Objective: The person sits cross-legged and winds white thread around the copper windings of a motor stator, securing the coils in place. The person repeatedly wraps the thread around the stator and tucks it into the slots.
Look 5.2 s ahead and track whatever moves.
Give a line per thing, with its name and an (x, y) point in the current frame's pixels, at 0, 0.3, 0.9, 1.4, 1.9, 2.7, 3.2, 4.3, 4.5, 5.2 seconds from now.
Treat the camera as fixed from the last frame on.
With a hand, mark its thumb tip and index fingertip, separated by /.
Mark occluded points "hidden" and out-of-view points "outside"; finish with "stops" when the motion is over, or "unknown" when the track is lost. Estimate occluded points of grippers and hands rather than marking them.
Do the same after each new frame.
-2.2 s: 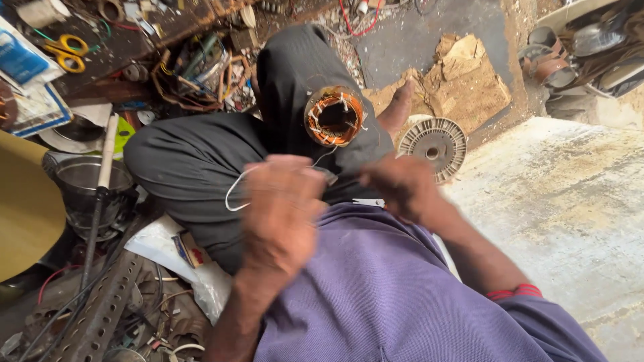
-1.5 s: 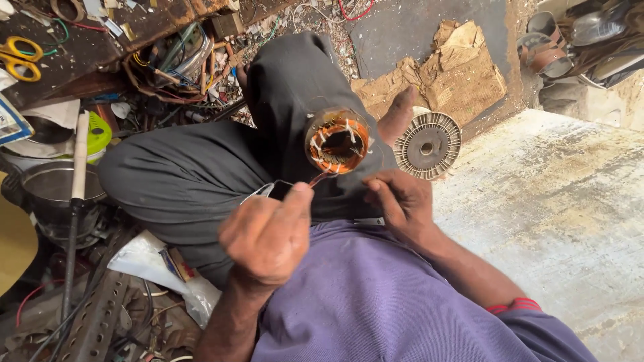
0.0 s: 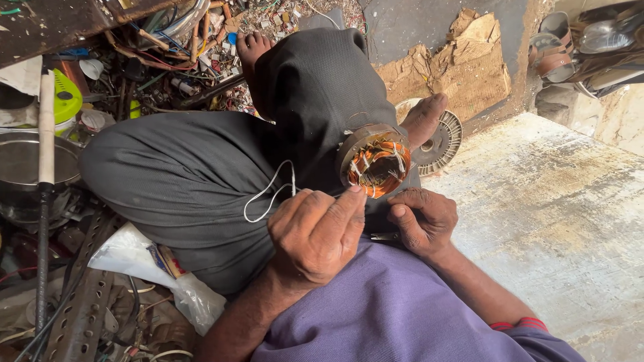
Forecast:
motor stator with copper windings: (374, 161) (374, 161) (377, 166) (400, 208) (400, 208) (392, 201) (382, 184) (382, 181) (384, 182) (384, 188)
white binding thread: (266, 191) (265, 192) (267, 212) (377, 276) (422, 190) (417, 245) (403, 227) (429, 200) (430, 244) (416, 232)
left hand: (364, 196)/(356, 183) (363, 198)/(358, 187) (375, 200)/(370, 183) (345, 341)/(344, 268) (370, 317)/(391, 272) (379, 240)/(386, 232) (383, 216)/(385, 211) (385, 214)/(384, 210) (387, 216)/(386, 210) (381, 216)/(381, 204)
right hand: (394, 204)/(393, 200) (394, 205)/(393, 201) (383, 195)/(391, 188) (573, 234)/(563, 245) (639, 211)/(631, 211) (388, 225)/(396, 217) (390, 211)/(396, 208) (481, 203)/(481, 195) (443, 201)/(462, 173) (438, 185)/(435, 189)

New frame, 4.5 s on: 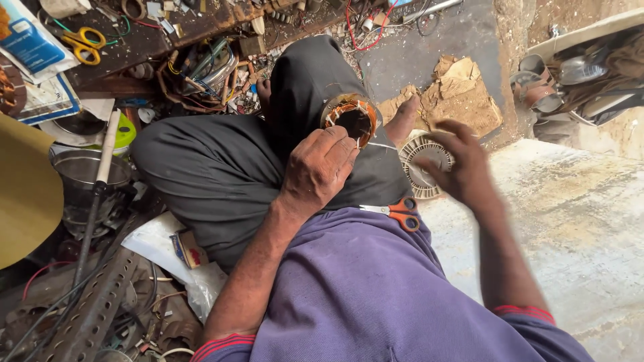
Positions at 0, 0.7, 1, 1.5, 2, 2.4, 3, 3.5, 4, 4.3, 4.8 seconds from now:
motor stator with copper windings: (350, 120) (351, 125) (348, 136) (351, 126) (344, 136) (342, 130) (352, 128) stops
white binding thread: (382, 146) (376, 149) (372, 141) (369, 155) (366, 170) (364, 162) (368, 157) (368, 157) hidden hidden hidden
left hand: (357, 151)/(354, 140) (352, 150)/(350, 138) (337, 164)/(336, 165) (355, 166)/(362, 143) (343, 171)/(345, 154) (344, 164)/(346, 150) (341, 164)/(343, 144) (352, 152)/(344, 146) (350, 149)/(343, 146) (344, 161)/(346, 138) (357, 155)/(347, 140)
right hand: (419, 165)/(428, 136) (399, 131)/(399, 136) (374, 150)/(376, 158) (357, 152)/(369, 159) (358, 149)/(364, 161) (356, 146)/(364, 157) (367, 141)/(364, 145) (368, 145)/(373, 149) (360, 154)/(370, 151) (360, 152)/(369, 147) (360, 153)/(373, 152)

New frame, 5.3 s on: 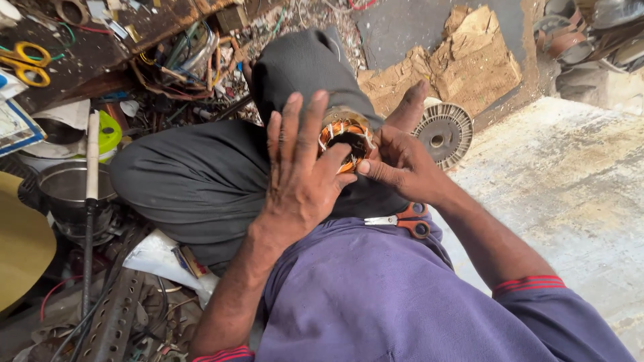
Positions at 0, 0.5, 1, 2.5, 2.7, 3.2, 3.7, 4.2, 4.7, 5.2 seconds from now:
white binding thread: hidden hidden hidden (344, 189) (353, 182) (240, 252) (319, 229) (330, 233) (326, 224) (323, 223)
thin copper wire needle: hidden hidden hidden hidden hidden hidden (312, 245) (338, 201) stops
left hand: (353, 177)/(347, 156) (354, 191)/(345, 158) (357, 173)/(342, 155) (375, 254)/(385, 231) (345, 253)/(336, 245) (120, 277)/(111, 258) (273, 245)/(285, 238) (305, 201)/(308, 198) (300, 142)/(292, 148) (278, 155)/(272, 145)
right hand: (361, 170)/(365, 155) (365, 167)/(361, 150) (364, 164)/(357, 145) (365, 194)/(362, 183) (375, 190)/(372, 182) (379, 201)/(375, 195) (360, 217)/(359, 200) (356, 214)/(361, 210) stops

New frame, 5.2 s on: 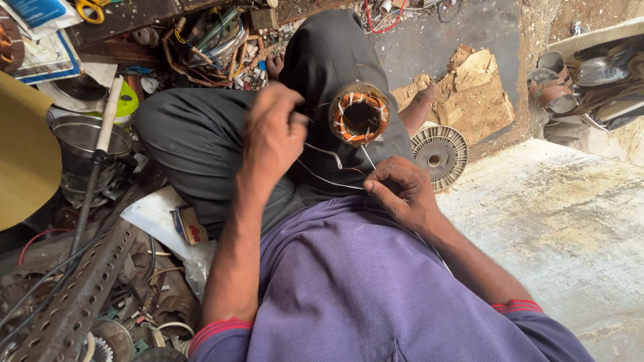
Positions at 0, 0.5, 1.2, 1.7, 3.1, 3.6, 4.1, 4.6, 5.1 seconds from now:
white binding thread: (335, 183) (368, 149) (311, 138) (307, 135) (311, 140) (311, 140) (318, 142) (319, 146) (309, 137)
thin copper wire needle: (351, 170) (349, 159) (345, 142) (350, 142) (353, 149) (356, 152) (372, 177) hidden hidden
left hand: (303, 112)/(299, 101) (356, 178)/(357, 171) (327, 132)/(338, 115) (327, 124)/(340, 114) (336, 131)/(343, 122) (348, 136)/(348, 125) (356, 161)/(361, 149) (366, 164)/(368, 152) (366, 152)/(363, 146)
right hand: (366, 186)/(370, 185) (370, 178)/(375, 179) (384, 183)/(386, 187) (382, 187)/(388, 190) (383, 187)/(389, 191) (383, 188)/(388, 191) (387, 189)/(377, 183) (370, 185)/(370, 177) (382, 158)/(387, 155)

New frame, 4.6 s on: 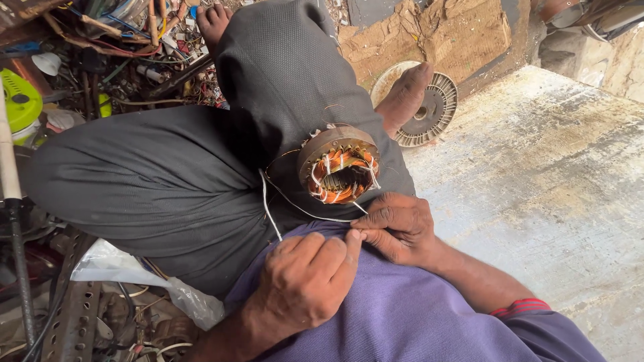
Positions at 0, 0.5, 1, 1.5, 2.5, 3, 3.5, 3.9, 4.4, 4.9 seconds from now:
motor stator with copper windings: (339, 165) (345, 166) (340, 173) (348, 179) (348, 178) (348, 177) (335, 171) (334, 197) (336, 228) (331, 234)
white binding thread: (292, 204) (277, 197) (272, 198) (267, 194) (270, 196) (274, 197) (262, 195) (341, 249) (348, 255) (403, 242)
left hand: (354, 247)/(355, 230) (352, 232)/(348, 229) (356, 247)/(349, 240) (310, 237)/(316, 219) (330, 217)/(330, 204) (328, 218)/(330, 205) (330, 209)/(330, 194) (331, 239)/(332, 208) (332, 242)/(332, 229) (313, 317)/(311, 270)
right hand: (358, 235)/(358, 223) (370, 204)/(376, 196) (366, 187)/(368, 182) (369, 196)/(366, 180) (369, 195)/(366, 173) (370, 195)/(365, 173) (364, 206)/(377, 189) (350, 264)/(351, 250) (356, 215)/(366, 213) (619, 273)/(631, 261)

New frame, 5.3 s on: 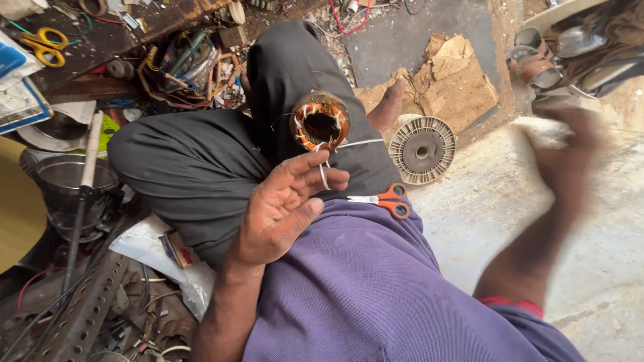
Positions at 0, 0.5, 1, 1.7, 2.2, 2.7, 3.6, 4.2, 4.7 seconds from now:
motor stator with copper windings: (320, 121) (320, 121) (322, 121) (321, 126) (322, 126) (323, 124) (334, 122) stops
white binding thread: (352, 144) (359, 154) (373, 157) (337, 152) (341, 147) (357, 157) (347, 157) (357, 138) hidden
left hand: (319, 205)/(325, 155) (318, 164)/(311, 127) (333, 161)/(327, 150) (327, 160)/(328, 152) (328, 161)/(331, 150) (336, 160)/(335, 150) (326, 152)/(323, 151) (333, 151)/(331, 137) (327, 154)/(339, 146)
right hand: (517, 129)/(542, 107) (379, 170)/(388, 165) (482, 181)/(477, 184) (338, 162)/(342, 153) (357, 151)/(361, 142) (411, 152)/(400, 155) (357, 159)/(350, 145) (352, 156)/(362, 159) (347, 151)/(361, 165)

